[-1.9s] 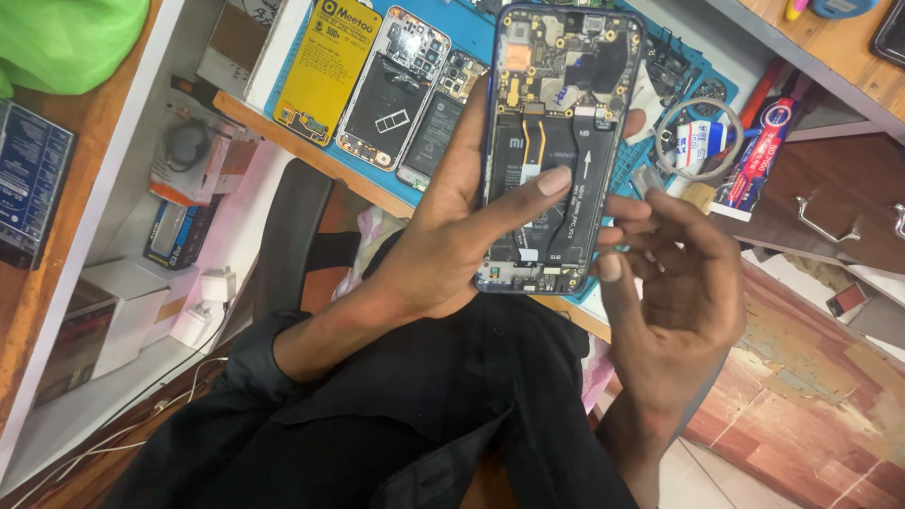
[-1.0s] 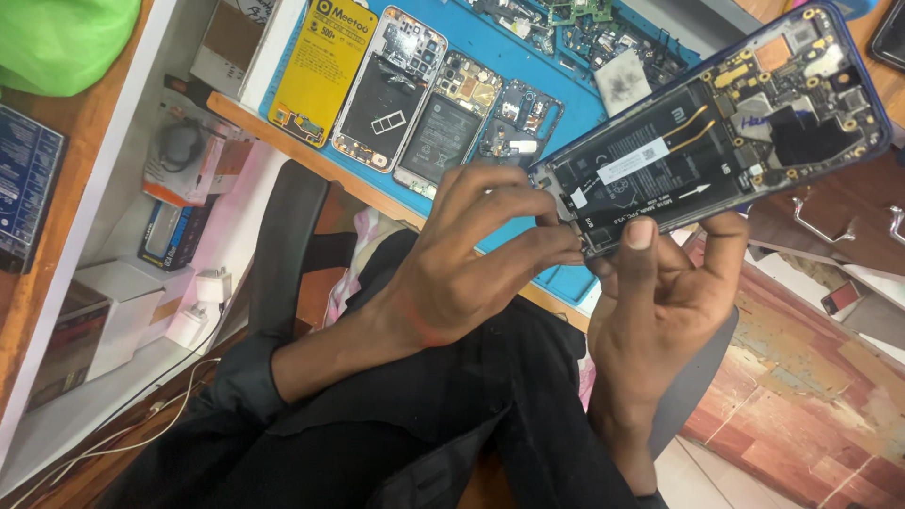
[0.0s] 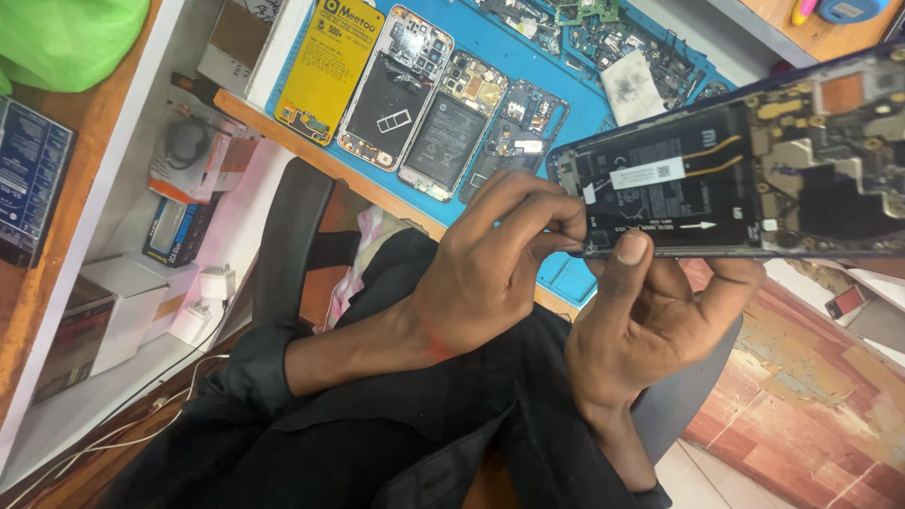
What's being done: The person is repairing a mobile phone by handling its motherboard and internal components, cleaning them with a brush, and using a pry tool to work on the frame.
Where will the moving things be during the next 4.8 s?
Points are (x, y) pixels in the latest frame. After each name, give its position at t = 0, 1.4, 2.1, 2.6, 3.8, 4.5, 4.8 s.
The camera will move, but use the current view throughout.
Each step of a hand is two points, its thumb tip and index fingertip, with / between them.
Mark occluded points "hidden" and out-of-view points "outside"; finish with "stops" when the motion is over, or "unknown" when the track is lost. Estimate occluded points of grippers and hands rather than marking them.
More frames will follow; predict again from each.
opened blue smartphone with exposed battery and motherboard: (735, 173) (750, 171) (744, 167) (744, 163) (754, 184) (764, 189) (739, 186)
left hand: (560, 236)/(574, 221) (581, 297)/(606, 279) (606, 285)/(612, 262) (614, 295)/(621, 271) (626, 331)/(642, 312) (581, 301)/(555, 148) (574, 270)/(580, 116)
right hand: (640, 240)/(697, 236) (695, 242)/(760, 195) (706, 248)/(763, 182) (704, 245)/(754, 182) (726, 285)/(776, 195) (742, 270)/(797, 207) (700, 255)/(783, 191)

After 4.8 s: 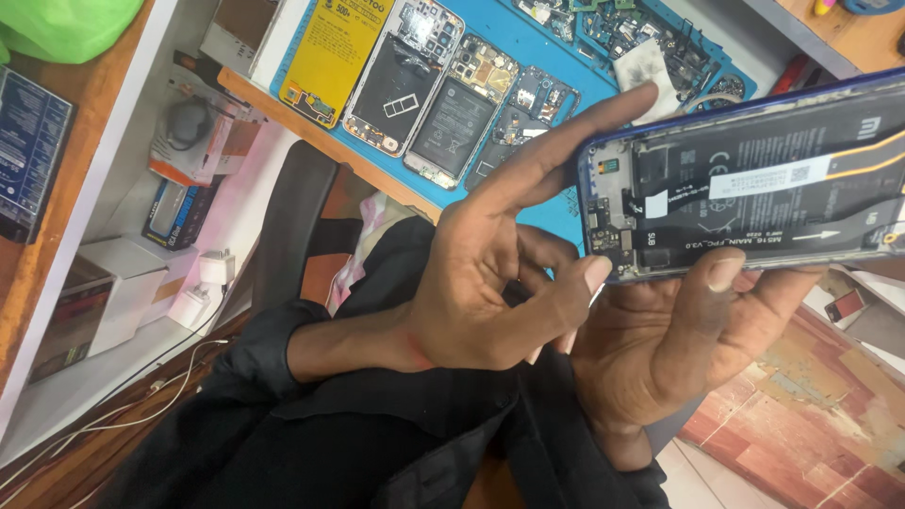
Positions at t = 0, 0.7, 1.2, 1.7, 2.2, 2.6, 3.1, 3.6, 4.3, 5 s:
opened blue smartphone with exposed battery and motherboard: (771, 184) (602, 134) (528, 169) (497, 157) (497, 152) (497, 153) (497, 153) (493, 155) (503, 155) (485, 150)
brown wooden drawer with metal handle: hidden (826, 217) (826, 217) (826, 217) (826, 217) (826, 217) (826, 217) (826, 217) (784, 285) (770, 264)
purple banknote: hidden hidden hidden hidden hidden hidden (746, 233) (739, 218) (832, 269) (819, 237)
left hand: (594, 267)/(606, 106) (537, 150)/(577, 116) (521, 199)/(552, 145) (497, 179)/(515, 143) (495, 176)/(513, 143) (493, 176)/(513, 138) (495, 175)/(512, 140) (495, 173)/(513, 141) (502, 172)/(522, 139) (488, 170)/(505, 139)
right hand: (725, 255)/(811, 192) (610, 205)/(624, 166) (794, 201)/(796, 195) (765, 216)/(771, 211) (771, 239)/(781, 231) (837, 280)/(854, 272) (750, 241)/(758, 230) (742, 232)/(761, 212) (821, 278)/(819, 270) (796, 286)/outside

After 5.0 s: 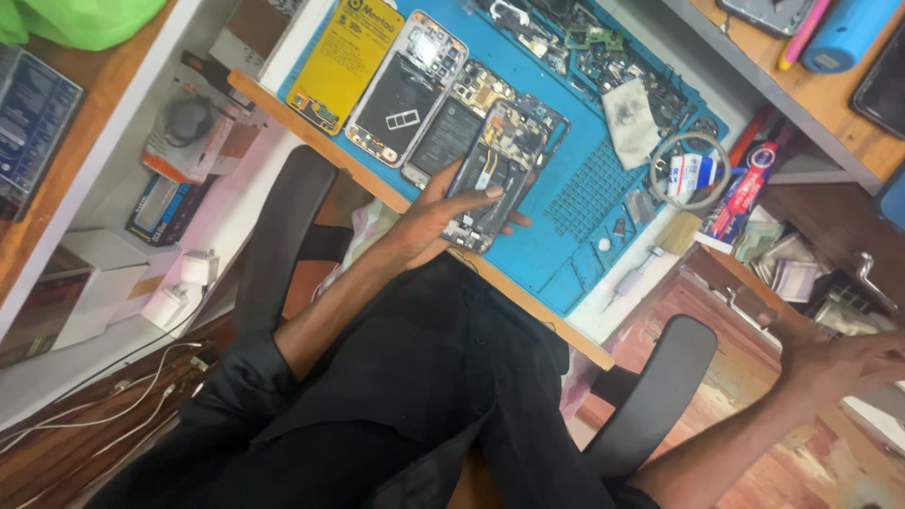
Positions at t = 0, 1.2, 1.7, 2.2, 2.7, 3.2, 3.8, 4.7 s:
opened blue smartphone with exposed battery and motherboard: (495, 177) (505, 234) (517, 181) (502, 166) (351, 122) (310, 101) (499, 191) (489, 187)
brown wooden drawer with metal handle: (749, 301) (802, 268) (801, 253) stops
left hand: (497, 196)/(513, 168) (501, 235)/(527, 219) (511, 212)/(531, 161) (517, 246)/(495, 131) (400, 189)/(349, 83) (359, 137)/(309, 75) (514, 250)/(496, 152) (490, 211)/(498, 151)
right hand: (774, 323)/outside (860, 268)/outside (767, 278)/(840, 274) (694, 240)/(708, 248) (657, 201)/(669, 200) (567, 230)/(575, 227) (679, 220)/(690, 216) (775, 132)/(801, 111)

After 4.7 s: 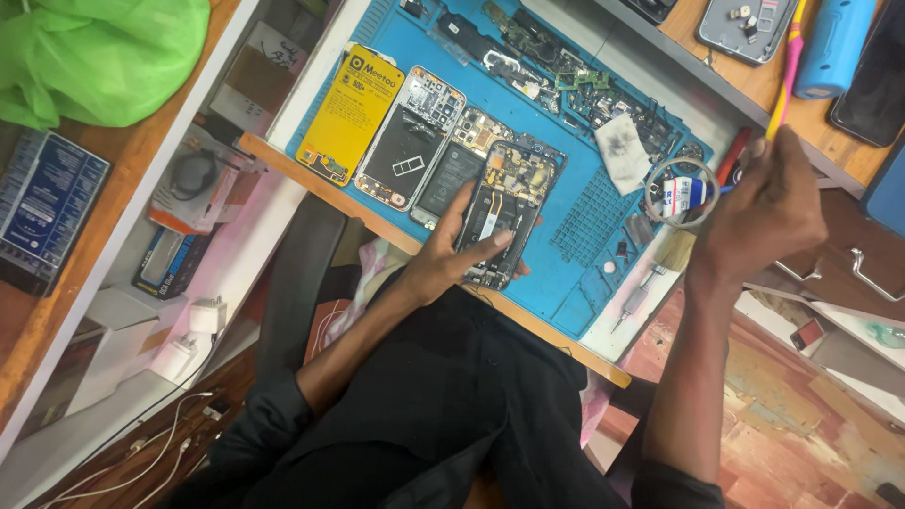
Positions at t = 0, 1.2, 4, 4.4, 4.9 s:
opened blue smartphone with exposed battery and motherboard: (503, 215) (480, 185) (461, 235) (495, 249) (515, 280)
yellow and pink toothbrush: (792, 59) (500, 231) hidden (598, 206) (605, 240)
left hand: (507, 238)/(508, 180) (503, 249)/(522, 197) (467, 242)/(435, 146) (506, 221)/(525, 183) (527, 245)/(539, 186)
right hand: (764, 150)/(786, 130) (534, 245)/(528, 219) outside (605, 210)/(618, 187) (619, 223)/(612, 218)

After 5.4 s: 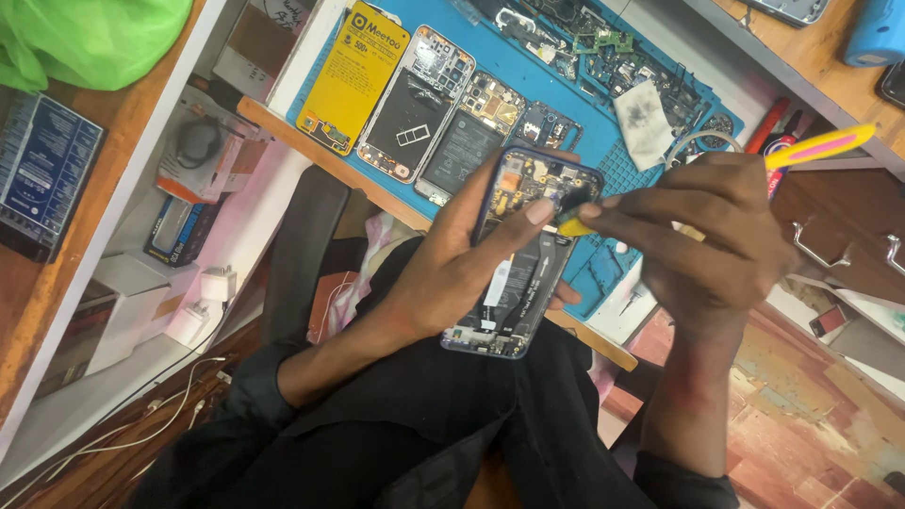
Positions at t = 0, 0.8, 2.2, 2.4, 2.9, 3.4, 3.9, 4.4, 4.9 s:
opened blue smartphone with exposed battery and motherboard: (520, 252) (532, 273) (527, 279) (538, 288) (548, 283) (543, 282) (531, 290) (521, 286) (532, 286)
yellow and pink toothbrush: (714, 180) (738, 173) (691, 195) (756, 185) (681, 238) (740, 218) (734, 208) (731, 203) (674, 235)
left hand: (538, 212)/(553, 158) (551, 229)/(565, 179) (554, 228)/(561, 173) (567, 240)/(577, 188) (571, 243)/(581, 182) (564, 237)/(574, 180) (563, 243)/(575, 189) (552, 240)/(562, 197) (558, 240)/(572, 186)
right hand: (601, 208)/(606, 211) (604, 217)/(612, 230) (606, 230)/(607, 233) (673, 206)/(687, 208) (701, 220)/(702, 217) (632, 237)/(645, 248) (613, 244)/(646, 261) (619, 222)/(637, 239) (688, 227)/(699, 222)

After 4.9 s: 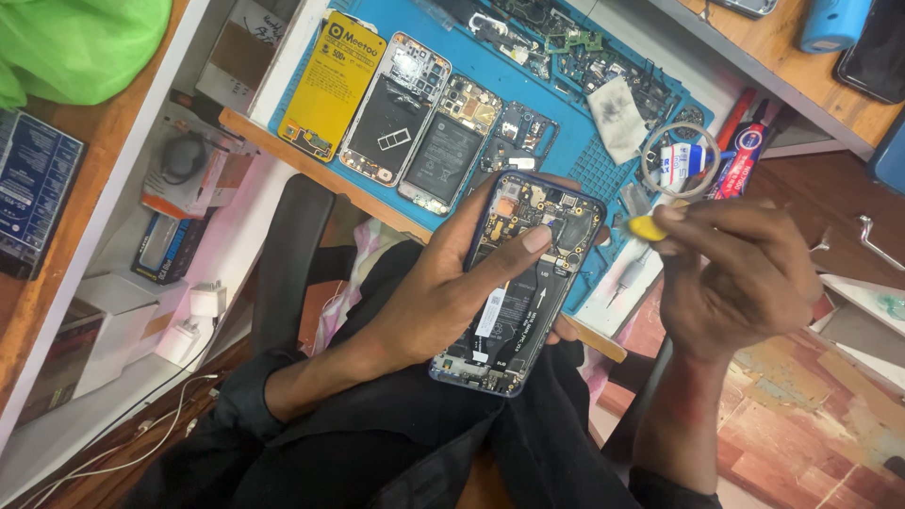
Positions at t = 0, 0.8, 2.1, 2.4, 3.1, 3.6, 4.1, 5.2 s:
opened blue smartphone with exposed battery and motherboard: (516, 283) (503, 275) (489, 257) (489, 258) (481, 253) (464, 254) (468, 257) (434, 147)
yellow and pink toothbrush: (653, 228) (694, 226) (651, 206) (638, 214) (644, 173) (612, 186) (636, 171) (516, 249)
left hand: (537, 236)/(551, 184) (529, 227)/(543, 190) (511, 208)/(524, 155) (514, 204)/(529, 157) (501, 192)/(516, 146) (482, 190)/(489, 135) (481, 193)/(509, 141) (448, 101)/(426, 21)
right hand: (667, 219)/(676, 214) (586, 230)/(603, 245) (570, 210)/(581, 226) (574, 207)/(578, 225) (570, 176)/(573, 187) (549, 186)/(555, 194) (634, 157)/(641, 153) (523, 260)/(534, 234)

